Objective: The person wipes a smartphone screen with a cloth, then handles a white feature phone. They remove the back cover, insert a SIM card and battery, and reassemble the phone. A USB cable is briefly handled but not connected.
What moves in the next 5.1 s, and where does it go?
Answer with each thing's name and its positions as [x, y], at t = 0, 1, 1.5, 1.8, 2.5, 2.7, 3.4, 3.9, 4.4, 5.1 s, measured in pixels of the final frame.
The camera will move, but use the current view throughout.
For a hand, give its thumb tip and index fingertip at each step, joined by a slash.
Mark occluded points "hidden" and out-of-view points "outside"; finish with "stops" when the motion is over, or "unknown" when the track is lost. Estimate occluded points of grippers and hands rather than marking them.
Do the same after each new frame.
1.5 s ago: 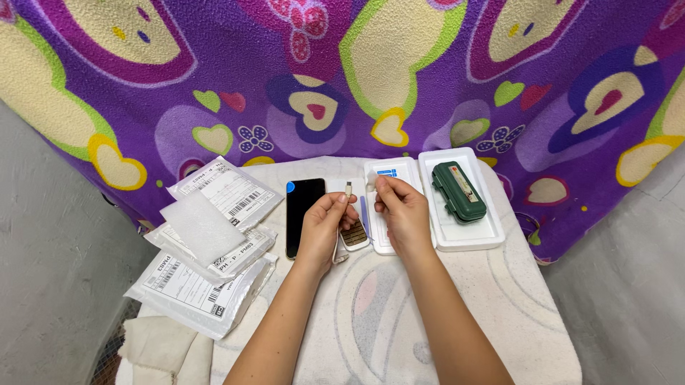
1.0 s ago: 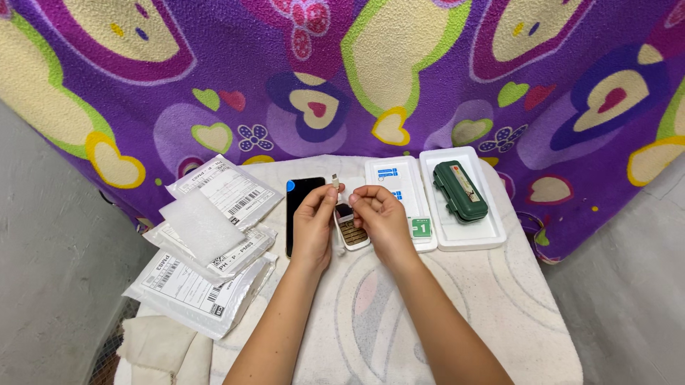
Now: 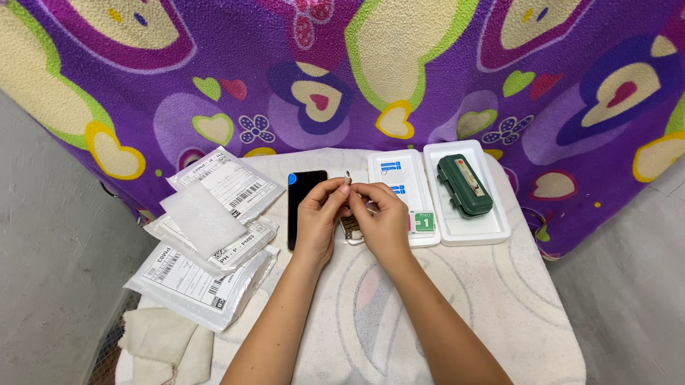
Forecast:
short white USB cable: [347, 195] [321, 196] [336, 192] [325, 194] [326, 185] [340, 187] [328, 180] [323, 177] [315, 176] [288, 169]
small clear plastic wrapper: hidden hidden [332, 215] [333, 218] hidden hidden [342, 199] [345, 192] [342, 196] [402, 184]
left hand: [343, 190]/[347, 183] [292, 175]/[304, 168] [334, 187]/[342, 185] [316, 183]/[324, 178] [302, 177]/[315, 168] [339, 189]/[346, 181] [339, 188]/[337, 181] [337, 186]/[333, 178] [332, 185]/[328, 179] [298, 173]/[294, 164]
right hand: [352, 195]/[352, 187] [335, 210]/[335, 212] [345, 203]/[341, 207] [338, 211]/[334, 212] [337, 206]/[339, 208] [344, 198]/[345, 201] [349, 196]/[353, 196] [346, 198]/[347, 191] [349, 196]/[340, 207] [405, 187]/[409, 185]

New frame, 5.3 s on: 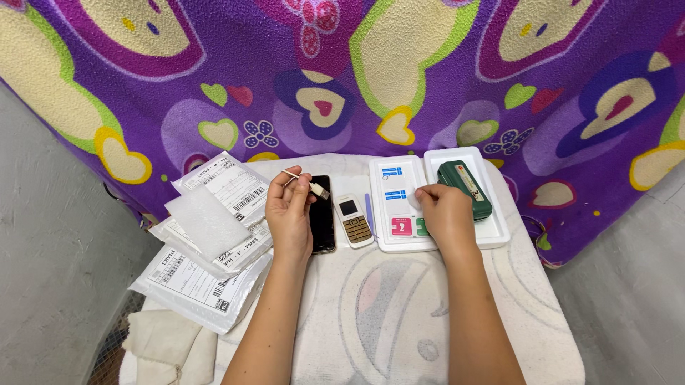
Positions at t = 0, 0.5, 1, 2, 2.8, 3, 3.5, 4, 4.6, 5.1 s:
short white USB cable: [293, 174] [305, 175] [374, 212] [414, 198] [411, 217] [400, 225] [343, 244] [382, 308] stops
white feature phone: [353, 220] [353, 220] [353, 220] [359, 219] [355, 214] [334, 203] [310, 202] [310, 205] [314, 202] [317, 202]
left hand: [303, 179]/[300, 169] [310, 180]/[314, 170] [377, 232]/[384, 226] [374, 234]/[333, 187] [357, 206]/[342, 188] [321, 182]/[327, 179] [289, 185]/[302, 182] [292, 177]/[307, 188] [300, 186]/[313, 179] [302, 184]/[311, 171]
right hand: [418, 192]/[421, 191] [405, 180]/[399, 179] [377, 189]/[357, 191] [414, 186]/[399, 166] [409, 174]/[384, 183] [397, 184]/[365, 188] [339, 252]/[351, 267] [339, 226]/[337, 218] [334, 228]/[328, 208] [336, 235]/[329, 215]

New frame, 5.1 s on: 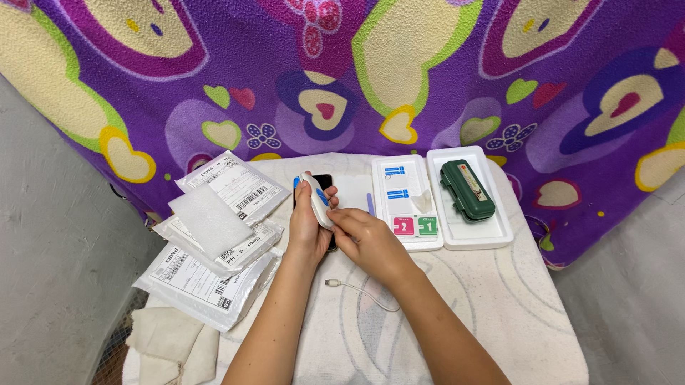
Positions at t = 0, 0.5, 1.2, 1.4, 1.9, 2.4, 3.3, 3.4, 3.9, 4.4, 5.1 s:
white feature phone: [317, 200] [319, 202] [320, 202] [321, 204] [324, 206] [327, 204] [336, 198] stops
left hand: [302, 182]/[311, 170] [307, 184]/[314, 173] [308, 184]/[314, 175] [308, 184]/[313, 175] [315, 186]/[321, 179] [328, 186]/[323, 180] [348, 197]/[325, 175] [348, 197]/[325, 176] [350, 202]/[329, 176] [351, 201]/[313, 179] [347, 198]/[316, 173]
right hand: [336, 233]/[329, 214] [336, 235]/[331, 217] [336, 234]/[333, 216] [336, 235]/[332, 212] [335, 241]/[335, 205] [333, 241]/[337, 204] [348, 227]/[353, 217] [347, 228]/[352, 218] [351, 227]/[347, 196] [352, 224]/[349, 201] [350, 218]/[344, 193]

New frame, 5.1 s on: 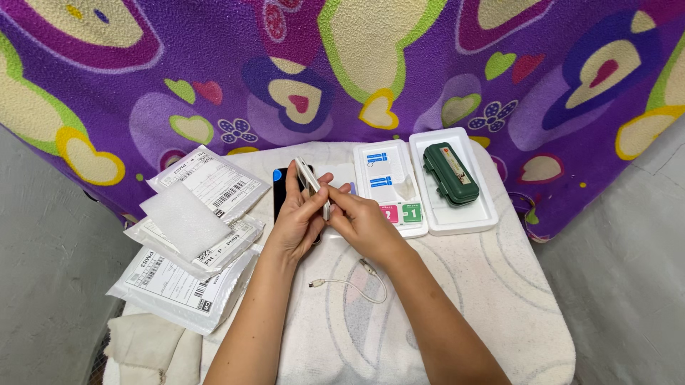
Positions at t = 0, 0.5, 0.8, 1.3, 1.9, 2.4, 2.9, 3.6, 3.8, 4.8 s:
white feature phone: [312, 188] [313, 188] [310, 186] [308, 184] [311, 187] [317, 191] [317, 190] [317, 190] [317, 190] [327, 199]
left hand: [325, 188]/[293, 163] [330, 199]/[293, 158] [330, 198]/[286, 155] [329, 200]/[283, 157] [326, 201]/[289, 155] [332, 208]/[302, 152] [335, 214]/[300, 153] [335, 214]/[300, 154] [324, 223]/[302, 151] [339, 237]/[322, 158]
right hand: [328, 210]/[321, 184] [328, 220]/[321, 197] [326, 215]/[322, 188] [326, 216]/[324, 189] [332, 212]/[322, 197] [335, 226]/[327, 198] [331, 225]/[326, 197] [331, 223]/[322, 197] [333, 224]/[324, 200] [340, 216]/[333, 208]

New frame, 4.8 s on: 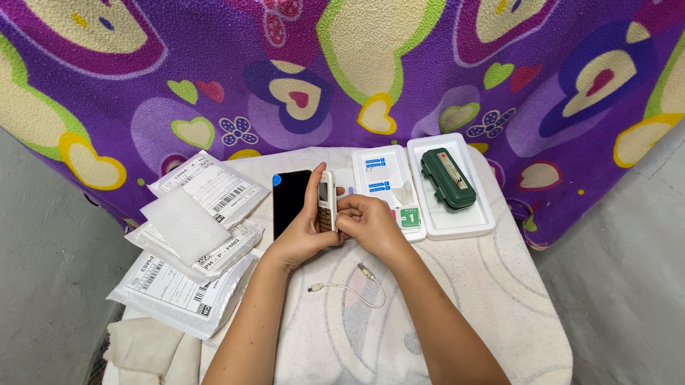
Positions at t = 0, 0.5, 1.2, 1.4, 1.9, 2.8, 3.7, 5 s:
white feature phone: [326, 203] [331, 206] [333, 207] [335, 209] [335, 210] [338, 211] [340, 214] [343, 217]
left hand: [338, 240]/[322, 163] [348, 235]/[330, 167] [350, 236]/[335, 166] [353, 238]/[338, 169] [348, 241]/[344, 172] [355, 225]/[346, 174] [352, 222]/[347, 174] [354, 225]/[349, 180]
right hand: [339, 220]/[332, 212] [340, 222]/[329, 202] [346, 212]/[335, 193] [347, 213]/[336, 198] [349, 207]/[339, 181] [353, 204]/[346, 176] [351, 211]/[346, 178] [356, 204]/[346, 182]

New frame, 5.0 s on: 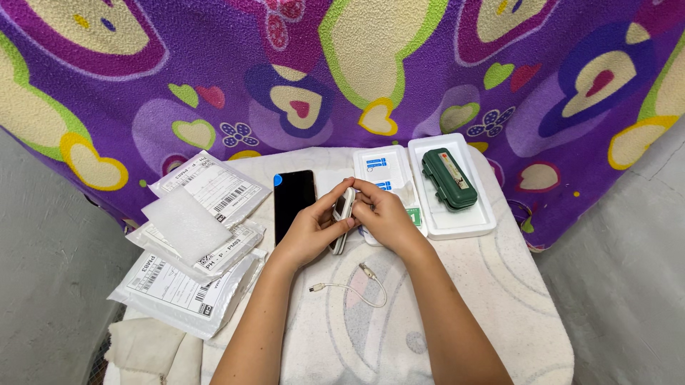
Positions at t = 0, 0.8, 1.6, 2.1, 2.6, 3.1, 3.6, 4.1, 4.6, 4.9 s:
white feature phone: [344, 217] [343, 218] [344, 220] [345, 222] [346, 228] [347, 236] [328, 227] [306, 201] [324, 206] [329, 208]
white phone back cover: [348, 216] [348, 217] [350, 219] [353, 220] [358, 203] [358, 198] [354, 210] [342, 239] stops
left hand: [355, 225]/[350, 180] [354, 223]/[350, 182] [355, 227]/[352, 185] [357, 227]/[353, 185] [345, 215]/[353, 184] [362, 224]/[342, 177] [335, 219]/[330, 200] [296, 178]/[304, 177] [303, 184]/[320, 173] [311, 191]/[324, 173]
right hand: [357, 205]/[347, 182] [357, 204]/[349, 181] [360, 204]/[346, 188] [359, 202]/[345, 188] [368, 196]/[353, 184] [364, 198]/[353, 183] [364, 191]/[355, 176] [350, 192]/[351, 174] [320, 225]/[326, 187] [326, 221]/[330, 194]

